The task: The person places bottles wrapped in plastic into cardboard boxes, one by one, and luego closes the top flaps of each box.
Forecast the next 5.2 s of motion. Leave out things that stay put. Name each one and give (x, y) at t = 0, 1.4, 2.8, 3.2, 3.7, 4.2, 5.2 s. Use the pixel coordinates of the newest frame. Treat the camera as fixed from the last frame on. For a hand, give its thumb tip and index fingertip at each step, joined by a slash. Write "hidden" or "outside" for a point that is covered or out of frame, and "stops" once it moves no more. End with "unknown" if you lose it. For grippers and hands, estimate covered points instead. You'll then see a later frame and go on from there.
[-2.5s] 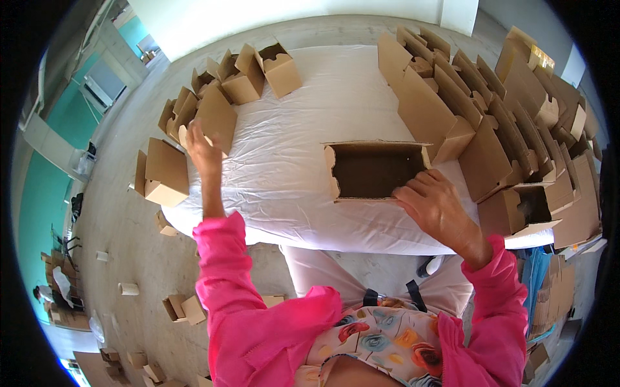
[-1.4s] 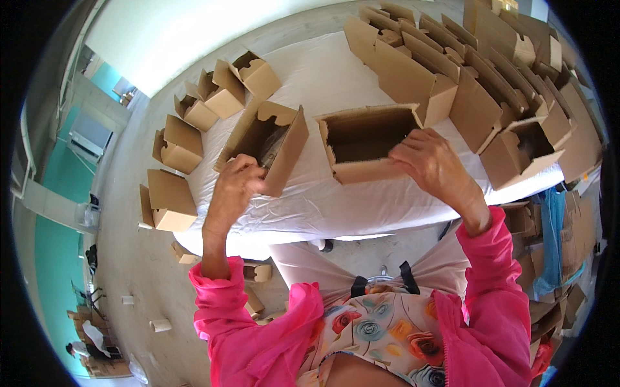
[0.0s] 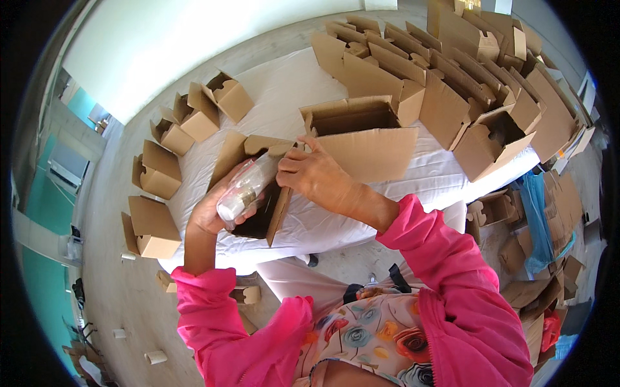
brown cardboard box: (360, 140) (370, 158) (378, 165) (374, 166) (375, 171) (434, 147) (425, 134)
brown cardboard box: (250, 186) (257, 170) (257, 170) (257, 170) (257, 170) (267, 167) (271, 168)
plastic-wrapped white bottle: (248, 187) (344, 141) hidden hidden hidden hidden hidden
left hand: (228, 178)/(251, 161) (340, 176)/(331, 168) (358, 187)/(341, 183) (346, 180)/(332, 173) (339, 176)/(343, 158) (273, 186)/(262, 167) (269, 209)/(272, 198)
right hand: (294, 183)/(289, 182) (365, 161)/(349, 133) (417, 145)/(406, 115) (405, 154)/(422, 120) (406, 191)/(405, 155) (448, 179)/(466, 149) (290, 198)/(284, 167)

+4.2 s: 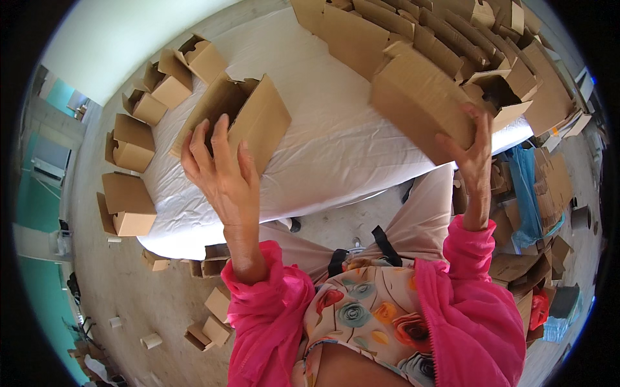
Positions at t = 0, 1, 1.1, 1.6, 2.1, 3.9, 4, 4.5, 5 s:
brown cardboard box: (422, 102) (412, 88) stops
brown cardboard box: (237, 124) (241, 124) (241, 130) (238, 106) stops
brown cardboard box: (127, 204) (127, 204) (127, 204) (127, 204) (127, 204) (146, 188) (147, 186) (163, 191) (158, 198)
left hand: (241, 142)/(228, 121) (240, 169)/(241, 156) (229, 174)/(224, 155) (211, 169)/(181, 141) (239, 151)/(233, 137) (145, 220)/(143, 215) (149, 220)/(147, 215) (161, 224)/(159, 213) (185, 214)/(181, 197)
right hand: (438, 137)/(458, 106) (261, 155)/(254, 122) (274, 171)/(260, 132) (335, 255)/(330, 245) (328, 274)/(327, 272) (168, 220)/(142, 203) (162, 224)/(135, 206) (179, 221)/(177, 215) (186, 238)/(177, 233)

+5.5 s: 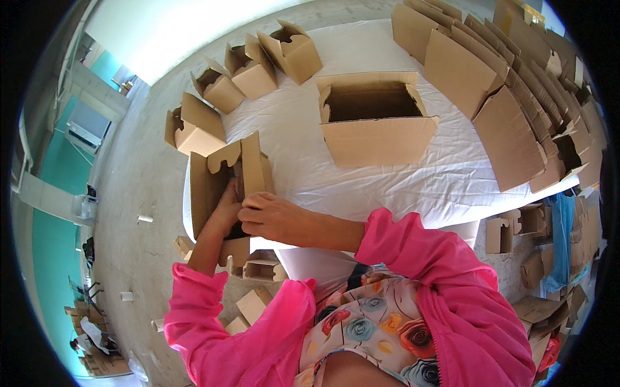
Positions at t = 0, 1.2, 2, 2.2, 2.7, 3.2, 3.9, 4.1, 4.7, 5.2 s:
brown cardboard box: (375, 120) (380, 128) (378, 136) (378, 135) (379, 144) (378, 146) (390, 35) (400, 42) stops
brown cardboard box: (229, 193) (237, 184) (237, 184) (237, 184) (237, 184) (237, 184) (237, 184) (237, 184) (233, 189) (307, 112)
plastic-wrapped white bottle: (238, 179) (363, 98) hidden hidden hidden hidden hidden hidden hidden hidden
left hand: (250, 194)/(248, 178) (356, 140)/(344, 128) (347, 158)/(334, 159) (344, 154)/(331, 146) (336, 148)/(323, 114) (330, 144)/(335, 131) (337, 163)/(341, 155) (340, 164)/(344, 156) (344, 159)/(339, 152) (328, 185)/(334, 169)
right hand: (256, 234)/(254, 228) (378, 114)/(370, 94) (431, 138)/(427, 129) (428, 133)/(430, 116) (418, 131)/(420, 99) (422, 166)/(416, 129) (390, 46)/(410, 28) (402, 48)/(415, 31) (246, 161)/(220, 159) (349, 122)/(348, 115)

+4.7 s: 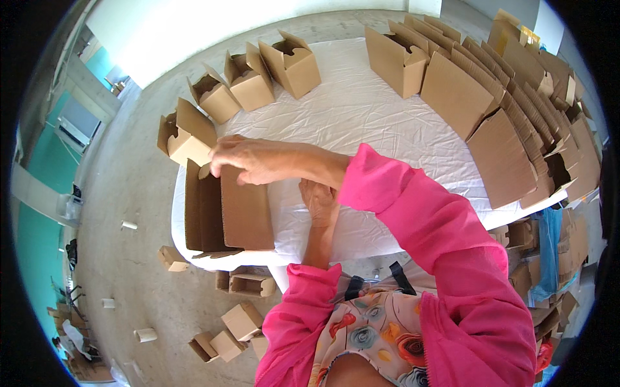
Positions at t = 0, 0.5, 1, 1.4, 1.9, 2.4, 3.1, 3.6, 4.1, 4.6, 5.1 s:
brown cardboard box: (227, 206) (308, 130) (346, 150) (345, 147) (348, 145) (360, 130) (401, 143) (401, 144) stops
brown cardboard box: (292, 66) (292, 66) (292, 66) (292, 66) (292, 66) (292, 66) (295, 68) (296, 64) (299, 125) (284, 155) (291, 164)
plastic-wrapped white bottle: hidden hidden hidden hidden hidden hidden hidden (284, 56) (287, 82) (291, 116) (297, 159)
left hand: (336, 177)/(331, 170) (326, 204)/(334, 189) (313, 162)/(320, 157) (312, 166)/(309, 143) (328, 185)/(302, 139) (299, 67)/(287, 48) (299, 72)/(296, 60) (294, 88)/(297, 70) (270, 161)/(279, 159) (262, 202)/(273, 195) (285, 198)/(286, 156)
right hand: (241, 177)/(214, 174) (348, 142)/(348, 135) (376, 151)/(376, 150) (378, 158)/(386, 134) (384, 178)/(393, 123) (409, 153)/(419, 128) (450, 166)/(459, 143) (452, 166)/(460, 143) (483, 170)/(505, 147) (295, 197)/(279, 178) (313, 217)/(305, 205)

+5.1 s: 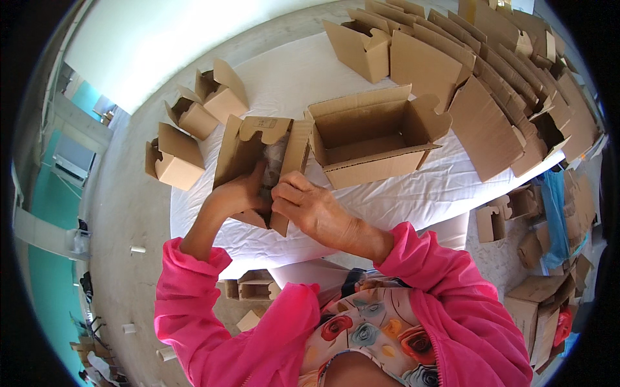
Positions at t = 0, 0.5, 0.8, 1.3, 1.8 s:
brown cardboard box: (262, 169) (260, 163) (239, 164) (243, 158) (244, 164)
plastic-wrapped white bottle: (274, 163) (274, 158) (252, 164) (257, 156) (229, 173)
left hand: (267, 201)/(264, 161) (277, 172)/(268, 137) (259, 164)/(251, 141) (267, 156)/(240, 128) (218, 145)/(229, 149)
right hand: (291, 217)/(280, 206) (288, 206)/(279, 196) (276, 210)/(267, 201) (261, 233)/(262, 207) (260, 225)/(257, 220)

